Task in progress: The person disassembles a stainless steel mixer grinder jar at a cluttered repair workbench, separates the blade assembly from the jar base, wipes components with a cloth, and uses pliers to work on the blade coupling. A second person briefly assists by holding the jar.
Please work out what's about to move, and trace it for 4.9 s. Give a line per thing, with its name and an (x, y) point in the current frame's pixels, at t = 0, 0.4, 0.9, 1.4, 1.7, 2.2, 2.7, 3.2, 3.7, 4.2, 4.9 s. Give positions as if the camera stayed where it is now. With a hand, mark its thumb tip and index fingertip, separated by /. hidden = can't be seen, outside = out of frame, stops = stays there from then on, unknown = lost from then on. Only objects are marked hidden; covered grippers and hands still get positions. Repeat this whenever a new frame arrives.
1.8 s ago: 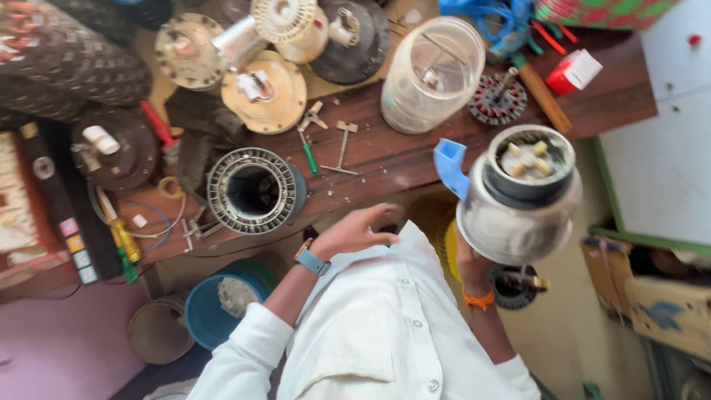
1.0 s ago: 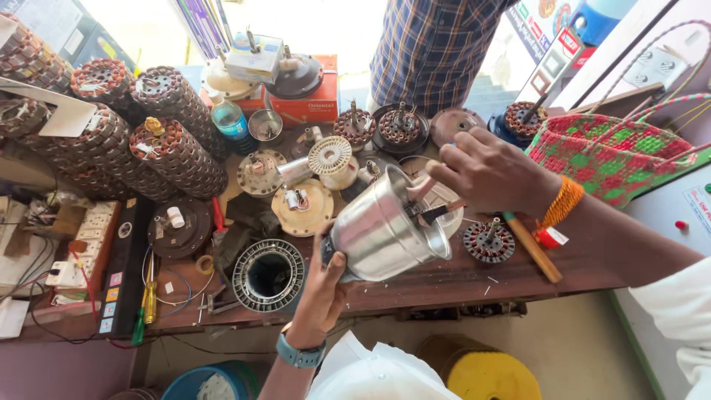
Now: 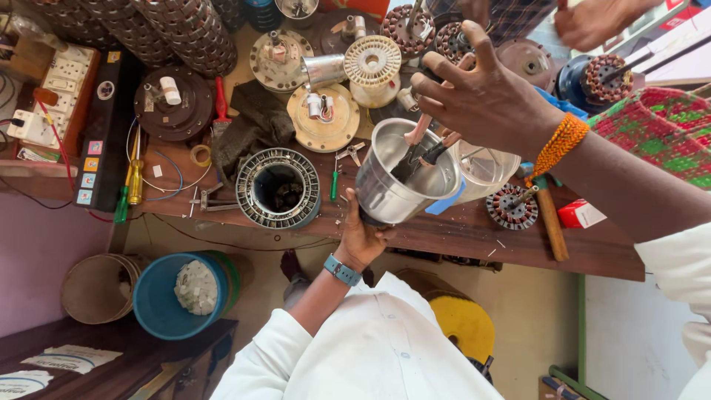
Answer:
steel mixer jar with blue handle: (404, 176) (408, 170) (412, 167) (433, 185) (411, 173) (400, 135) (423, 148) (426, 143) (424, 138) stops
pink-handled pliers: (422, 147) (421, 133) (418, 130) (414, 138) (424, 83) stops
left hand: (348, 189)/(385, 187) (349, 187)/(388, 181) (347, 189)/(403, 179) (368, 195)/(424, 192) (353, 193)/(415, 185) (393, 182)/(420, 173) (412, 202)/(436, 182) (417, 200)/(427, 172) (422, 194)/(417, 167) stops
right hand: (447, 108)/(428, 90) (440, 99)/(428, 80) (444, 90)/(423, 75) (451, 129)/(413, 117) (486, 188)/(489, 177) (436, 243)/(435, 238) (459, 214)/(462, 171) (433, 208)/(452, 159) (433, 199)/(437, 166) stops

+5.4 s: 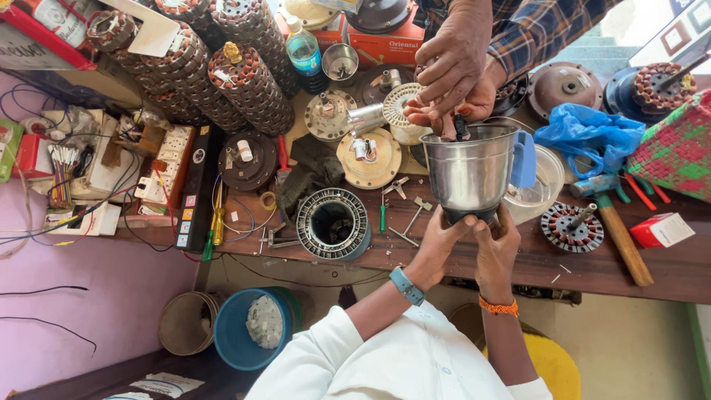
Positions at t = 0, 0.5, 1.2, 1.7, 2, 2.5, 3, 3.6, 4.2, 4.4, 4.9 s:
steel mixer jar with blue handle: (471, 171) (461, 172) (450, 149) (464, 147) (471, 144) (469, 153) (483, 159) (472, 138) (472, 130) (492, 121) (510, 155)
metal T-handle coupler wrench: (412, 220) (412, 220) (408, 242) (475, 279) (498, 236) (502, 237) (522, 238) (504, 217) (490, 213) (502, 216) (524, 253)
cream coupler with metal shaft: hidden hidden (456, 206) (465, 207) (481, 204) (480, 208) (499, 213) (488, 196) (503, 206) (509, 209) (524, 218)
left hand: (472, 220)/(466, 198) (468, 219)/(462, 198) (434, 191)/(460, 183) (446, 188)/(477, 179) (459, 186)/(490, 178) (461, 189)/(494, 192) (483, 200)/(508, 194) (470, 187)/(499, 182) (466, 181)/(495, 179) (475, 187)/(517, 181) (504, 197)/(536, 200)
right hand: (480, 223)/(486, 195) (469, 225)/(495, 195) (394, 280)/(404, 244) (474, 295)/(501, 274) (496, 267)/(515, 241) (504, 270)/(517, 242) (529, 261)/(538, 253) (506, 241)/(510, 247) (497, 224)/(482, 237) (513, 230)/(501, 244) (531, 275)/(512, 263)

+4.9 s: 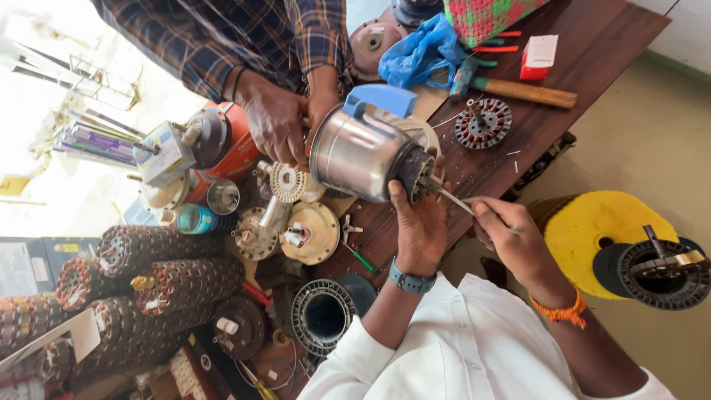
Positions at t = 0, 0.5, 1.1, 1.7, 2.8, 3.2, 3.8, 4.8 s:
steel mixer jar with blue handle: (364, 153) (366, 166) (368, 176) (372, 177) (376, 174) (381, 173) (351, 176) (355, 169)
metal T-handle coupler wrench: (453, 199) (449, 195) (436, 198) (448, 203) (453, 207) (448, 204) (421, 209) (414, 203)
cream coupler with metal shaft: (423, 179) (420, 186) (420, 193) (430, 197) hidden hidden (407, 198) (408, 189)
left hand: (390, 186)/(420, 155) (386, 190)/(419, 168) (388, 197)/(431, 186) (392, 202)/(426, 190) (410, 195)/(445, 189) (416, 198)/(451, 185) (373, 205)/(422, 176) (373, 198)/(423, 172)
right hand: (477, 206)/(459, 210) (482, 212)/(461, 185) (480, 203)/(447, 187) (497, 209)/(460, 194) (493, 220)/(461, 198) (486, 211)/(458, 195) (440, 222)/(431, 201) (429, 219)/(421, 203)

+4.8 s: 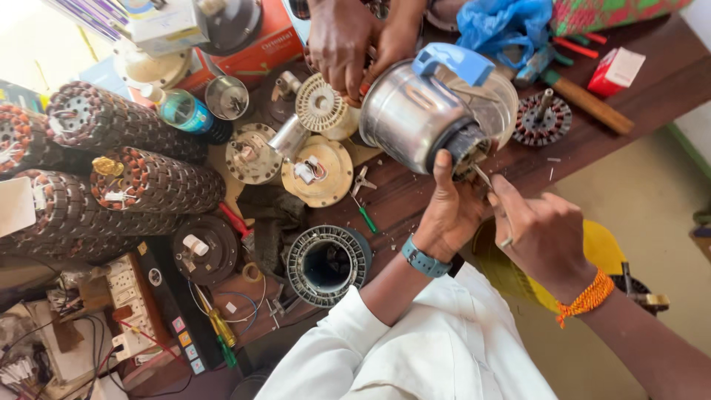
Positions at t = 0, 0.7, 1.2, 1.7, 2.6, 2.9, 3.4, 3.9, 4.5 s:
steel mixer jar with blue handle: (420, 118) (429, 122) (439, 111) (422, 111) (403, 104) (421, 119) (430, 136) (397, 173) (427, 214)
metal T-handle coupler wrench: (483, 177) (494, 180) (499, 181) (484, 184) (451, 195) (488, 217) (525, 230) hidden hidden
cream coupler with metal shaft: (471, 160) (479, 165) hidden hidden hidden hidden (464, 194) hidden hidden
left hand: (434, 157)/(488, 147) (452, 160)/(493, 145) (458, 167)/(500, 143) (445, 175)/(478, 159) (411, 174)/(465, 147) (432, 177)/(473, 160) (431, 190)/(475, 170) (427, 229)/(437, 200) (439, 252)/(425, 217)
right hand: (494, 198)/(493, 179) (516, 205)/(507, 176) (521, 206)/(513, 176) (501, 206)/(503, 179) (475, 201)/(478, 217) (512, 225)/(488, 227) (526, 244)/(525, 238) (431, 210)/(421, 191) (532, 205)/(504, 163)

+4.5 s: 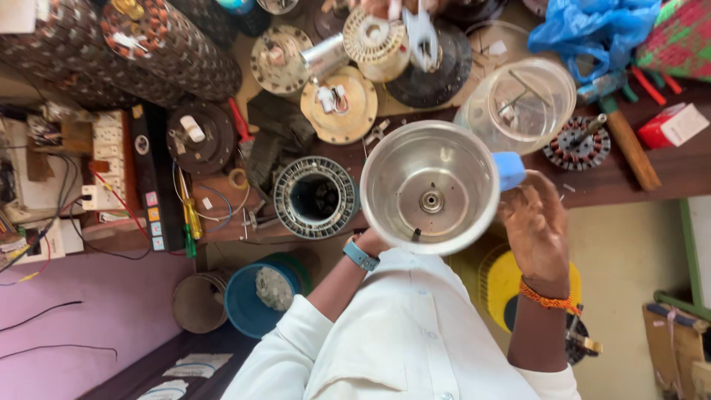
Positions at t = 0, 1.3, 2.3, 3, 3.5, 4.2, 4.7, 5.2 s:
steel mixer jar with blue handle: (430, 189) (558, 206) (382, 156) stops
cream coupler with metal shaft: hidden (385, 212) (337, 217) (336, 211) (292, 194) (299, 204) (309, 205) (271, 218)
small silver nut: (431, 201) hidden (378, 165) (378, 165) (378, 165) (378, 165) (378, 165) (399, 158)
left hand: (424, 229)/(425, 192) (391, 226)/(380, 173) (360, 230)/(295, 179) (356, 229)/(298, 191) (268, 200)/(301, 179) (296, 222)/(288, 192) (319, 224)/(298, 195) (285, 228)/(260, 210)
right hand: (538, 217)/(529, 168) (593, 253)/(612, 240) (434, 204)/(429, 197) (464, 204)/(456, 199) (477, 198)/(469, 194) (460, 202)/(448, 203) (446, 204)/(444, 197) (398, 166)/(393, 156)

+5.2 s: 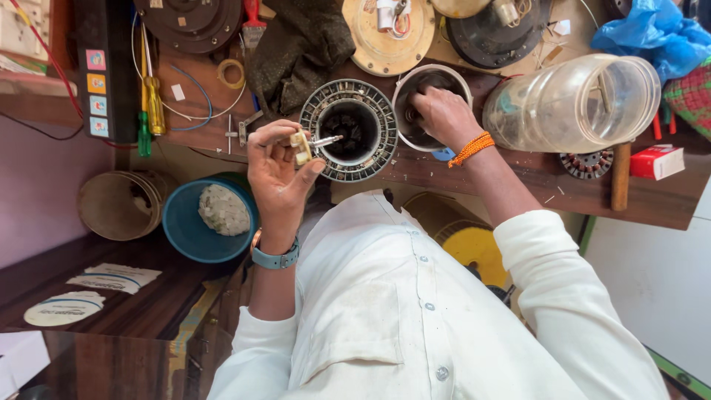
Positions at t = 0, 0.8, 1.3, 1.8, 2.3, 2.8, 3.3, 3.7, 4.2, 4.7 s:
cream coupler with metal shaft: (304, 146) (272, 139) (324, 132) (371, 162) (369, 164) (365, 159) (321, 157) (318, 147) (313, 125) (308, 123)
small silver nut: (445, 115) (481, 116) (487, 137) (467, 142) stops
small dark washer: hidden hidden hidden hidden hidden (416, 165) (476, 164) (473, 146) stops
left hand: (322, 164)/(289, 130) (283, 157)/(257, 124) (327, 156)/(312, 115) (372, 188)/(357, 141) (373, 193)/(353, 144) (369, 187)/(349, 137) (322, 188)/(297, 139) (318, 168)/(297, 126) (280, 123)/(319, 114) (276, 123)/(314, 113)
right hand: (421, 120)/(420, 108) (478, 127)/(487, 113) (499, 138)/(496, 130) (375, 178)/(387, 151) (375, 178)/(389, 156) (402, 170)/(417, 149) (470, 163)/(478, 156) (476, 152)/(481, 144) (497, 174)/(493, 171) (506, 177)/(502, 174)

